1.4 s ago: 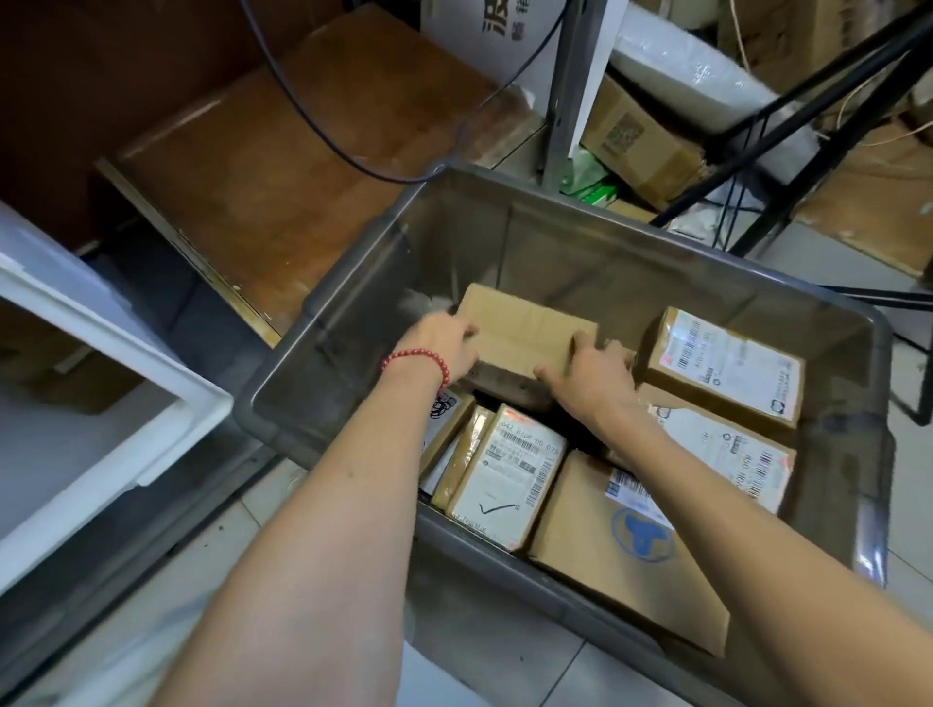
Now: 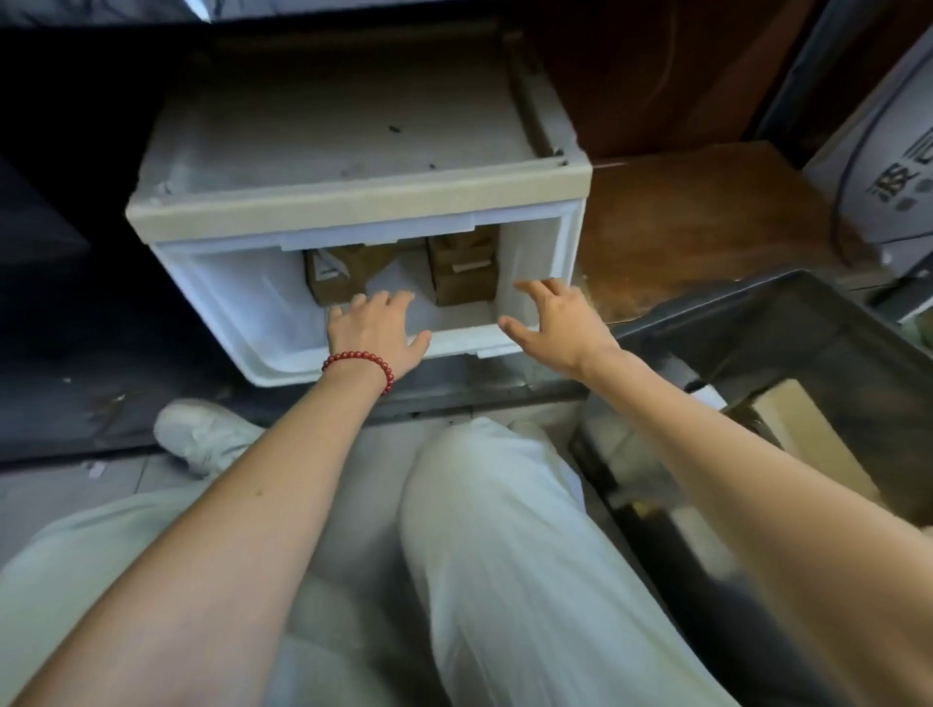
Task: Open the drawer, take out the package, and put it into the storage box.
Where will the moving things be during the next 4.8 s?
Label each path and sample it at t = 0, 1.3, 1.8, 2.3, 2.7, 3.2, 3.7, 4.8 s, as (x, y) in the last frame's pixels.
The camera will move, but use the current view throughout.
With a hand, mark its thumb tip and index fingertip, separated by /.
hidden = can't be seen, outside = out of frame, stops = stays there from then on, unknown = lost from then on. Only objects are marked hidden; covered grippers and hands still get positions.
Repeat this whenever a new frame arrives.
large taped cardboard box with white label: (464, 271) (464, 280) (441, 277) (439, 272) (447, 284) (428, 307) (518, 341) (549, 324)
left hand: (427, 326)/(407, 289) (437, 302)/(433, 263) (431, 288)/(425, 260) (434, 280)/(405, 247) (445, 284)/(400, 255) (470, 306)/(367, 249) (509, 386)/(426, 274) (467, 315)/(454, 307)
right hand: (499, 315)/(518, 276) (454, 288)/(491, 257) (449, 285)/(470, 264) (452, 280)/(456, 278) (449, 288)/(471, 274) (464, 317)/(470, 284) (585, 364)/(611, 341) (629, 350)/(645, 337)

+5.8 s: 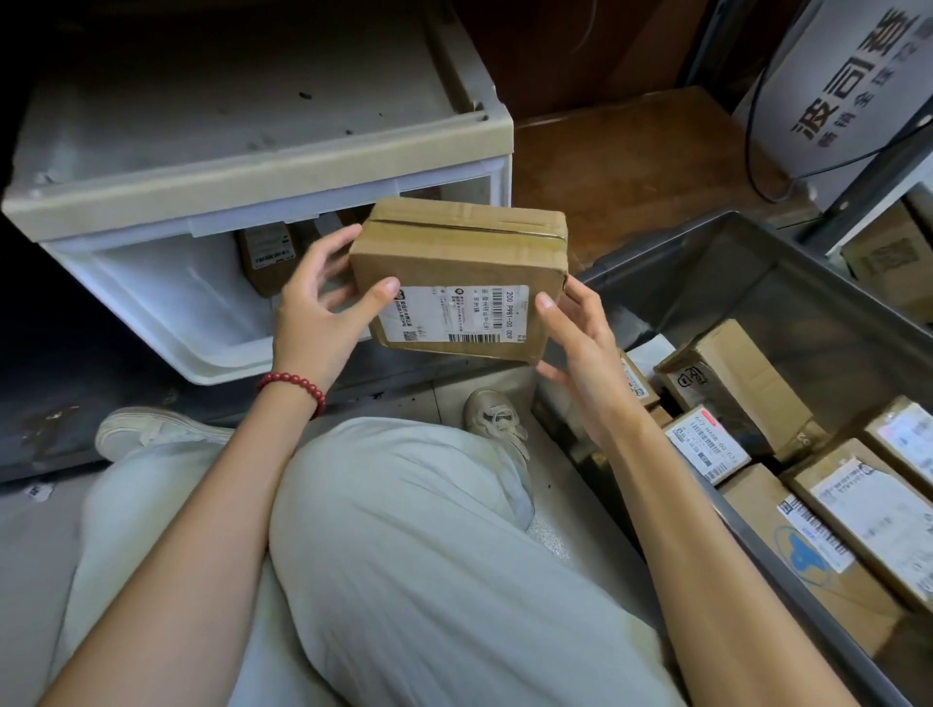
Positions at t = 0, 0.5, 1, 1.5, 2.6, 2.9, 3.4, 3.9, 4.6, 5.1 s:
large taped cardboard box with white label: (461, 281) (620, 254) (735, 327) (796, 351) (800, 363) stops
flat cardboard mailer box with red-marked label: hidden hidden (410, 283) (410, 283) (410, 283) (410, 283) (410, 283) (410, 283) (406, 281) (386, 274)
left hand: (392, 283)/(361, 227) (559, 217)/(538, 146) (708, 284)/(707, 221) (762, 322)/(760, 283) (728, 327)/(722, 284) (623, 322)/(615, 276) (379, 331)/(351, 285) (352, 311)/(331, 278) (389, 284)/(382, 265) (376, 274)/(368, 255)
right hand: (536, 294)/(552, 269) (690, 292)/(701, 273) (786, 370)/(818, 373) (805, 400)/(851, 383) (805, 398)/(872, 381) (691, 347)/(732, 315) (454, 323)/(464, 284) (411, 300)/(428, 269) (415, 282)/(415, 282) (395, 278)/(400, 263)

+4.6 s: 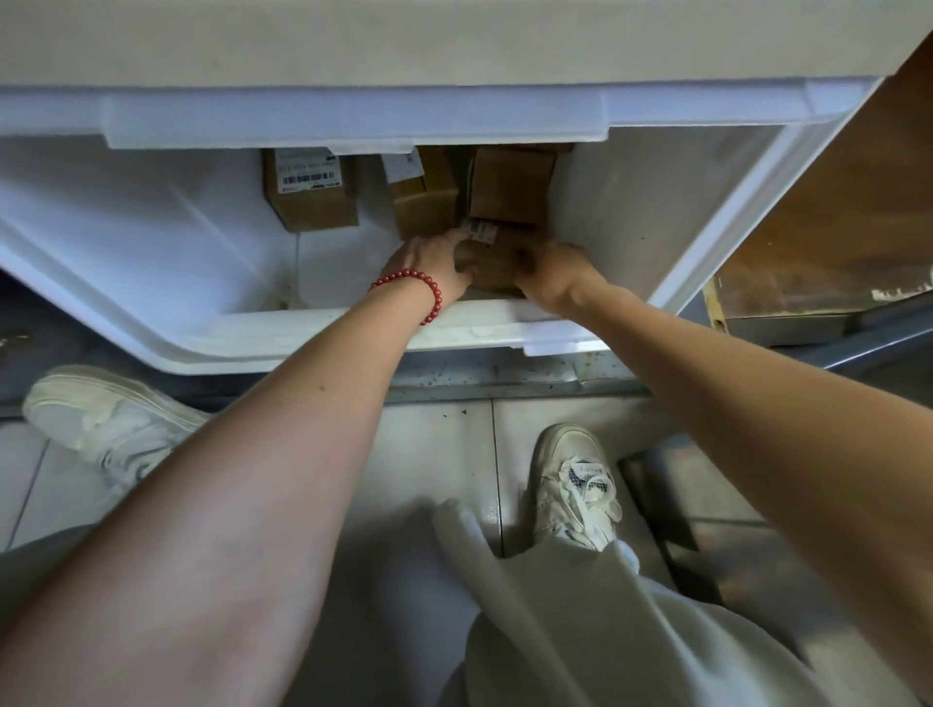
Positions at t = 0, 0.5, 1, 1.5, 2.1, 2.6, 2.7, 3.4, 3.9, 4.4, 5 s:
flat cardboard mailer box with red-marked label: (497, 258) (483, 256) (477, 349) (537, 414) (646, 397) (665, 422) (662, 437) (728, 420) (685, 446) (799, 435) outside
left hand: (474, 261)/(467, 226) (472, 258)/(462, 219) (432, 360)/(420, 315) (422, 523)/(443, 406) (516, 408)/(475, 304) (534, 339)/(506, 334) (544, 342)/(508, 345) (611, 327)/(551, 291) (658, 434)/(575, 254) (714, 372)/(647, 260) outside
right hand: (513, 267)/(511, 263) (503, 275)/(512, 243) (492, 424)/(498, 350) (727, 400)/(786, 351) (849, 411)/(813, 411) (865, 441)/(828, 397) (862, 454)/(827, 393) (873, 469)/(864, 428) (874, 459)/(826, 460) outside/(886, 454) outside

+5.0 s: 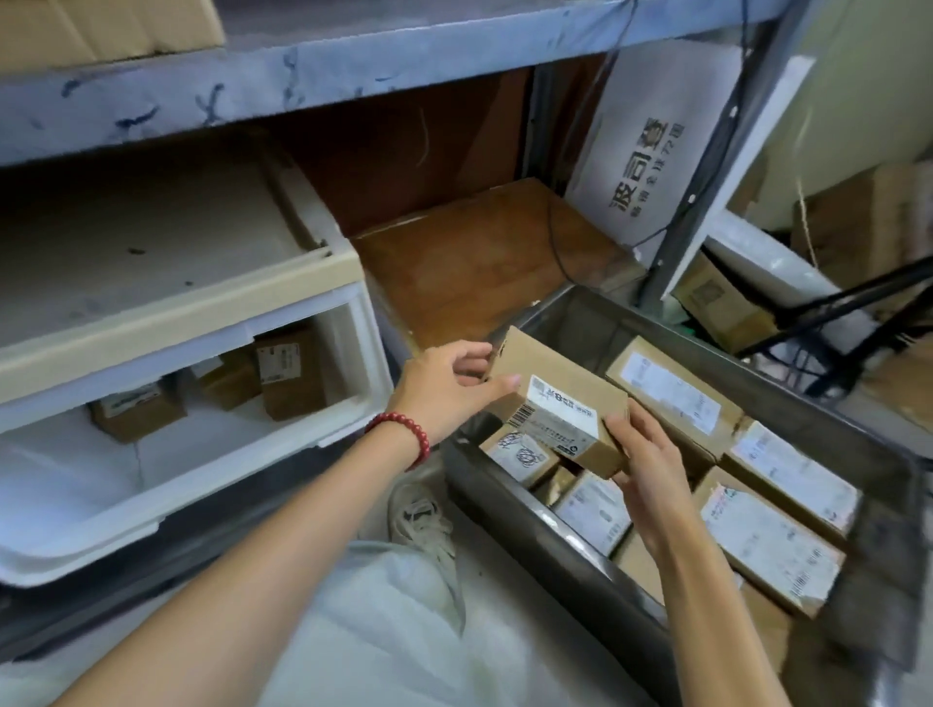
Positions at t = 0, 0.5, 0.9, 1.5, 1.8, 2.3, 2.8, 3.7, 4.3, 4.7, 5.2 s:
flat cardboard mailer box with red-marked label: (558, 402) (699, 502) (711, 587) (709, 598) (736, 614) stops
small cardboard box with wraparound white label: (289, 373) (289, 373) (289, 373) (289, 373) (289, 373) (289, 373) (289, 373) (271, 376) (255, 393) (251, 453) (301, 454)
left hand: (520, 374)/(494, 342) (689, 491)/(647, 428) (678, 566)/(669, 500) (684, 560)/(669, 508) (606, 491)/(589, 454) (372, 479)/(350, 452) (255, 447)/(228, 429) (253, 369)/(231, 380) (222, 404)/(193, 396) (172, 475)/(183, 446) (187, 450)/(203, 452)
right hand: (607, 415)/(616, 395) (742, 531)/(789, 490) (736, 580)/(791, 568) (727, 567)/(751, 549) (670, 519)/(687, 494) (437, 483)/(445, 449) (309, 426)/(318, 391) (268, 380)/(279, 390) (265, 367)/(314, 357) (313, 444)/(304, 442) (379, 441)/(384, 428)

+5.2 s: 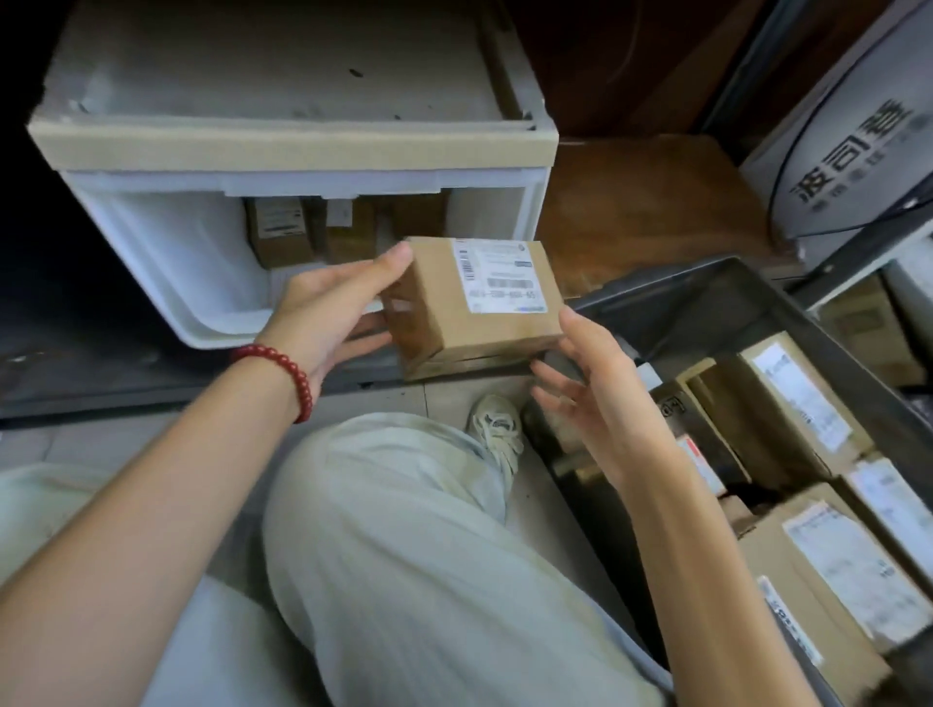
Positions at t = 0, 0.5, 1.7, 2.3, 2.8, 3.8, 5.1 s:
small cardboard box with wraparound white label: (474, 303) (489, 297) (547, 302) (718, 350) (738, 411) (687, 474) (710, 474)
left hand: (405, 253)/(400, 267) (429, 243)/(434, 258) (514, 275)/(493, 249) (720, 305)/(690, 276) (772, 370)/(750, 350) (717, 456)/(700, 418) (365, 332)/(344, 305)
right hand: (561, 312)/(549, 310) (547, 317)/(546, 312) (608, 302)/(590, 331) (801, 360)/(772, 369) (792, 429)/(777, 421) (744, 450)/(751, 446) (450, 340)/(466, 310)

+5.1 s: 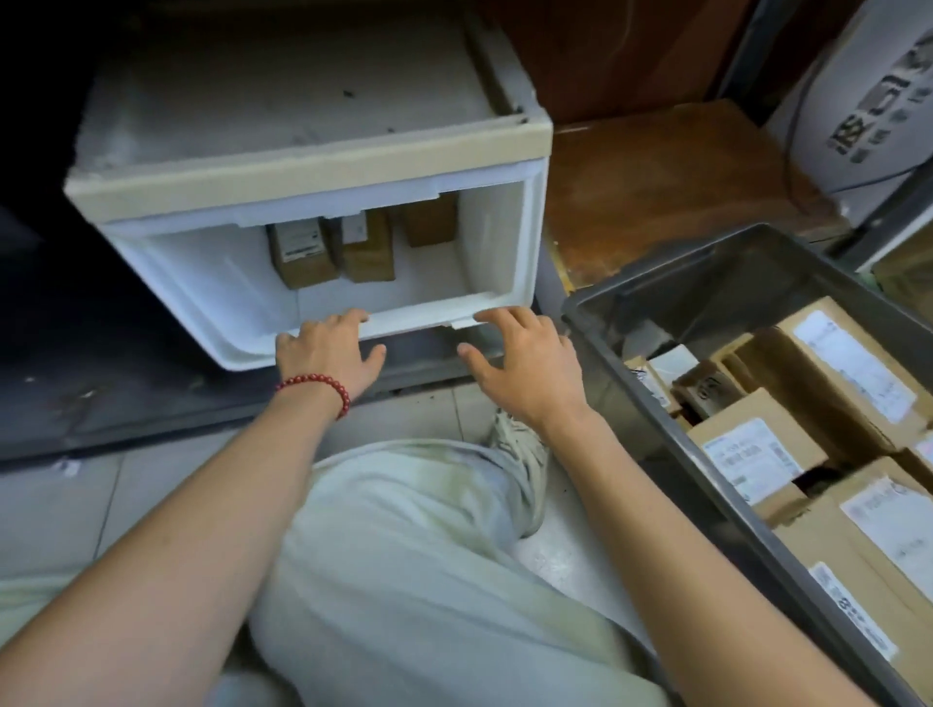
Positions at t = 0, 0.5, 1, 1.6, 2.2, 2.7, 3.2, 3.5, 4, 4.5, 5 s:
small cardboard box with yellow tape: (364, 245) (364, 245) (364, 245) (366, 268) (402, 290) (458, 339) (482, 329) (464, 316) (490, 317) (501, 323) (512, 318)
left hand: (381, 339)/(360, 314) (362, 307)/(337, 281) (364, 269)/(350, 254) (363, 264)/(341, 258) (398, 287)/(368, 277) (452, 313)/(430, 310) (478, 289)/(450, 298) (450, 286)/(425, 281) (447, 272)/(432, 274) (456, 281)/(449, 280) (480, 321)/(454, 294)
right hand: (461, 339)/(476, 308) (406, 282)/(418, 253) (383, 268)/(386, 234) (373, 269)/(384, 245) (409, 315)/(426, 277) (484, 368)/(500, 333) (511, 343)/(516, 330) (502, 338)/(501, 320) (528, 345)/(564, 280) (529, 326)/(556, 304) (554, 313)/(569, 312)

